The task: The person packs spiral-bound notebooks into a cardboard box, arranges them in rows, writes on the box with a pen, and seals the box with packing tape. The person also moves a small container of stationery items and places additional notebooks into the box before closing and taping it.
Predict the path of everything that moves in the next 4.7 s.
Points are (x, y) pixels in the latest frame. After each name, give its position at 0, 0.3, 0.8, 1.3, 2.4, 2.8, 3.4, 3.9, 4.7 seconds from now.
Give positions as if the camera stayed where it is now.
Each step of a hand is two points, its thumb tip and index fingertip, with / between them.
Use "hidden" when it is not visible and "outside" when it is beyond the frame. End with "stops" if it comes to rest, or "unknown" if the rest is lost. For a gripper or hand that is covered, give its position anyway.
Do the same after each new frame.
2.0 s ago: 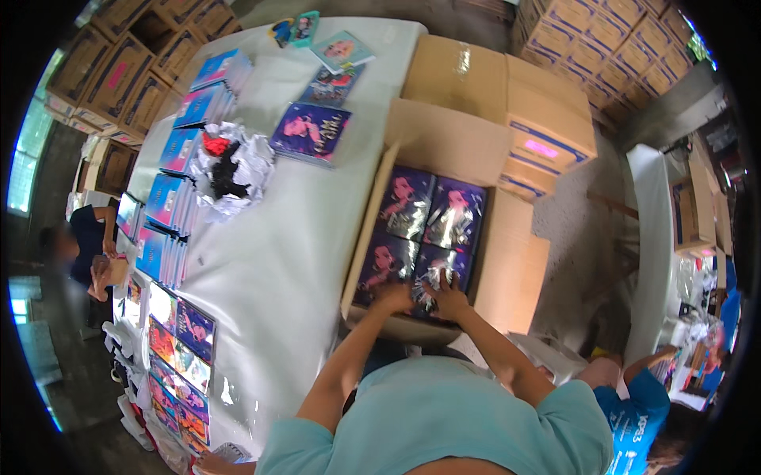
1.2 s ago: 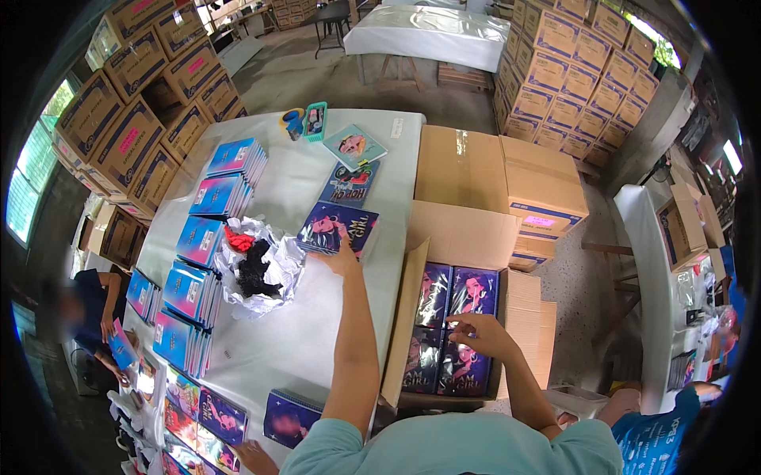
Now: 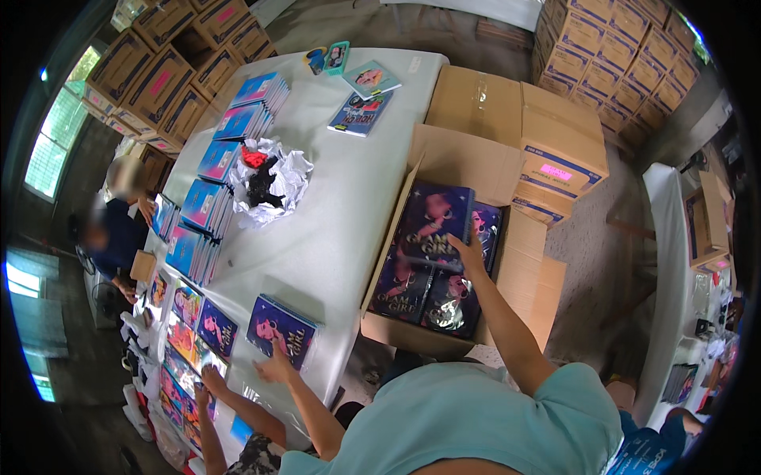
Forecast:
purple wrapped notebook pack: (282, 330) (286, 331) (305, 265) (408, 282) stops
purple wrapped notebook pack: (484, 234) (484, 234) (470, 231) (507, 273) (475, 227) (465, 230) stops
left hand: (276, 342)/(256, 360) (278, 344)/(267, 344) (323, 298)/(248, 274) (421, 287)/(391, 259) (444, 267)/(459, 226) (447, 286)/(445, 250) (462, 311)/(456, 286) (452, 309)/(449, 290) (498, 238)/(493, 241)
right hand: (448, 242)/(472, 222) (423, 252)/(450, 220) (440, 256)/(459, 220) (515, 287)/(548, 250) (466, 259)/(457, 236) (501, 265)/(506, 251) (568, 368)/(571, 361) (601, 382)/(605, 375) (633, 181)/(629, 179)

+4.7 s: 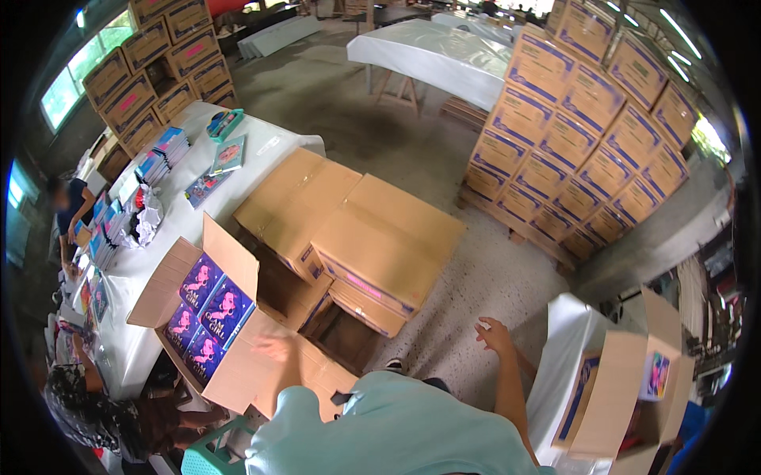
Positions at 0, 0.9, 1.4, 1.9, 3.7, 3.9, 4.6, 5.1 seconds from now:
pink and gray stamp: hidden hidden hidden (238, 117) (490, 187) (499, 236) (450, 325) (296, 305)
gray stamp cap: hidden hidden hidden hidden (492, 196) (499, 245) (448, 339) (311, 403)
blue ballpoint pen: hidden hidden hidden hidden (540, 156) (565, 207) (464, 354) (329, 415)
left hand: (274, 327)/(256, 326) (412, 213)/(394, 210) (396, 209)/(377, 211) (254, 123)/(245, 122) (541, 160)/(532, 164) (563, 213)/(555, 214) (437, 357)/(440, 338) (302, 405)/(303, 393)
right hand: (482, 327)/(484, 322) (505, 184)/(507, 186) (370, 133)/(365, 135) (251, 114)/(248, 112) (482, 190)/(487, 196) (491, 239)/(499, 247) (451, 324)/(440, 328) (302, 291)/(295, 300)

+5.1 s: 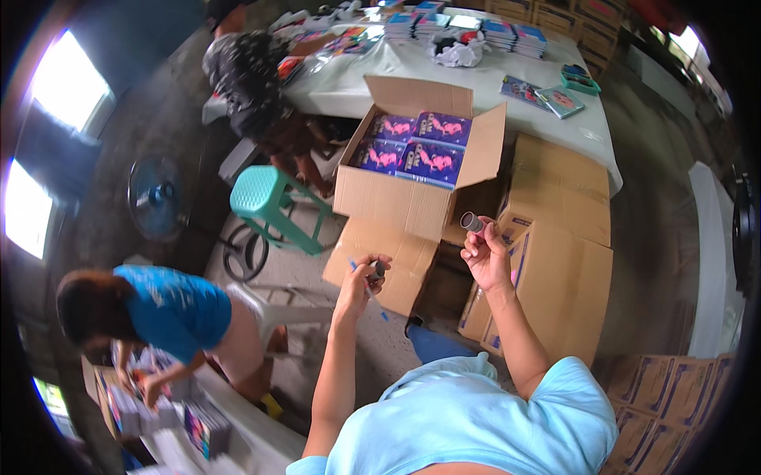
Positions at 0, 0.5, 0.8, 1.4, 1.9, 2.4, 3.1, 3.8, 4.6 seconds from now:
open cardboard box: (413, 157) (413, 157) (413, 148) (417, 173) (411, 170) (410, 160) (391, 111) (406, 142) (404, 144)
pink and gray stamp: (476, 224) (454, 158) (455, 159) (460, 145) (454, 112) (448, 117) (417, 107) (411, 148) hidden
blue ballpoint pen: (369, 291) (368, 178) (416, 109) hidden hidden hidden (403, 117) (468, 120) (464, 127)
left hand: (372, 263)/(384, 260) (387, 169)/(394, 179) (413, 106)/(421, 91) (412, 163)/(430, 147) (412, 166)/(429, 150) (414, 161)/(429, 147) (413, 108)/(425, 112) (418, 172)/(426, 145) (417, 171)/(424, 149)
right hand: (490, 225)/(478, 221) (470, 162)/(462, 155) (474, 168)/(468, 158) (464, 150)/(467, 148) (457, 117)/(458, 113) (454, 122)/(454, 117) (409, 111)/(419, 105) (456, 108)/(456, 117) (457, 118)/(461, 125)

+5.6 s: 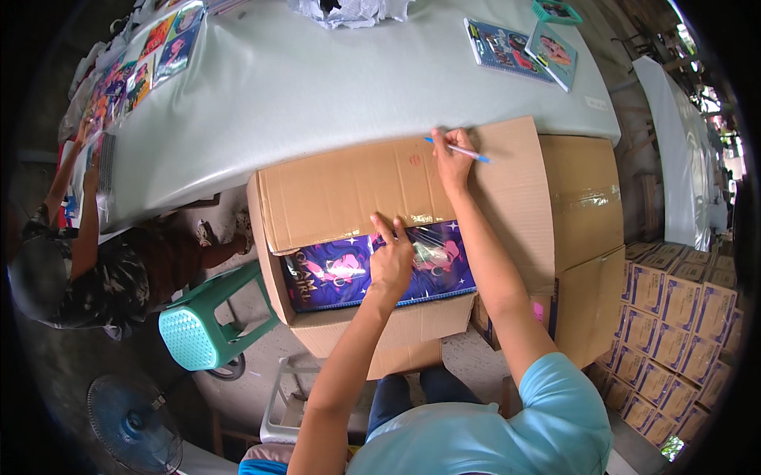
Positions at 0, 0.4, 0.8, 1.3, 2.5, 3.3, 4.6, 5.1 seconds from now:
open cardboard box: (371, 249) (372, 248) (367, 245) (366, 246) (368, 248) (367, 249) (383, 234) (381, 216)
blue ballpoint pen: (458, 150) (450, 155) (448, 156) (453, 156) (454, 165) (455, 164) (514, 385) (511, 410)
left hand: (400, 262)/(392, 220) (398, 259)/(392, 220) (403, 268)/(391, 219) (398, 263)/(392, 220) (398, 263)/(392, 220) (400, 260)/(393, 219) (296, 176)/(319, 170) (311, 133)/(297, 134)
right hand: (433, 134)/(445, 149) (432, 136)/(441, 151) (430, 139)/(439, 150) (434, 141)/(442, 153) (437, 149)/(444, 162) (440, 149)/(447, 162) (508, 369)/(507, 372) (513, 397)/(504, 400)

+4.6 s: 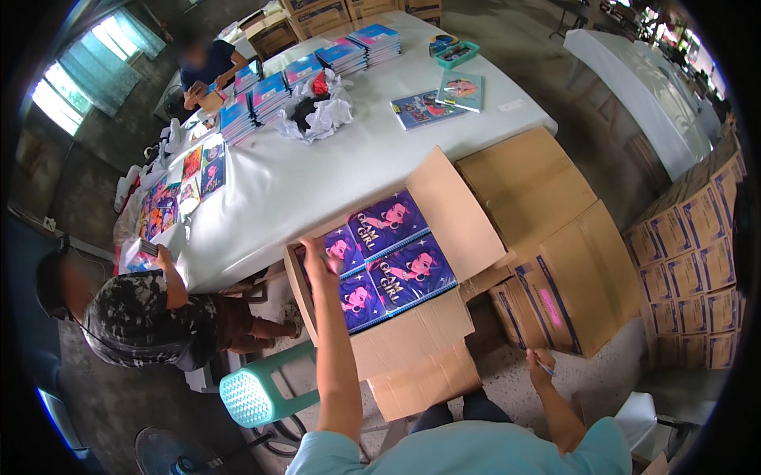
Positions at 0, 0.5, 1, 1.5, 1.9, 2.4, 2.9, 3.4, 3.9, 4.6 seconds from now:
pink and gray stamp: hidden (325, 236) (550, 346) (674, 361) (699, 339) (704, 246) (667, 146) (591, 100) (477, 41) (454, 49)
blue ballpoint pen: (543, 367) (558, 399) (586, 364) (675, 376) (702, 352) (711, 250) (666, 149) (593, 98) (471, 40) hidden
left hand: (304, 233)/(321, 233) (306, 207)/(303, 214) (539, 345)/(546, 340) (675, 362)/(668, 357) (701, 333)/(696, 333) (701, 244)/(696, 242) (672, 152)/(665, 144) (587, 114)/(582, 108) (528, 97)/(516, 95) (453, 94)/(448, 105)
right hand: (529, 354)/(532, 358) (555, 385)/(548, 392) (574, 367)/(567, 357) (673, 365)/(672, 356) (700, 339)/(701, 334) (708, 245)/(708, 239) (665, 143)/(658, 141) (588, 89)/(581, 92) (477, 44)/(471, 39) (460, 61)/(456, 59)

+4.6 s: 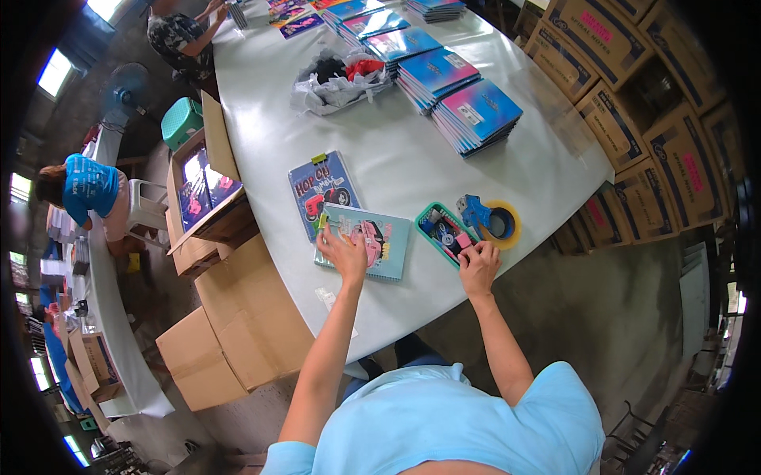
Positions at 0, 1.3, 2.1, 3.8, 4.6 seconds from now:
blue Hop On spiral notebook: (322, 192) (285, 230) (318, 285) (345, 267) (353, 250)
teal spiral notebook with pink car: (364, 241) (369, 197) (360, 188) stops
left hand: (357, 236)/(323, 225) (272, 239)/(268, 226) (300, 319)/(273, 296) (439, 276)/(424, 247) (350, 265)/(332, 259)
right hand: (459, 259)/(463, 252) (365, 236)/(365, 202) (346, 270)/(359, 277) (481, 248)/(492, 215) (479, 248)/(476, 207)

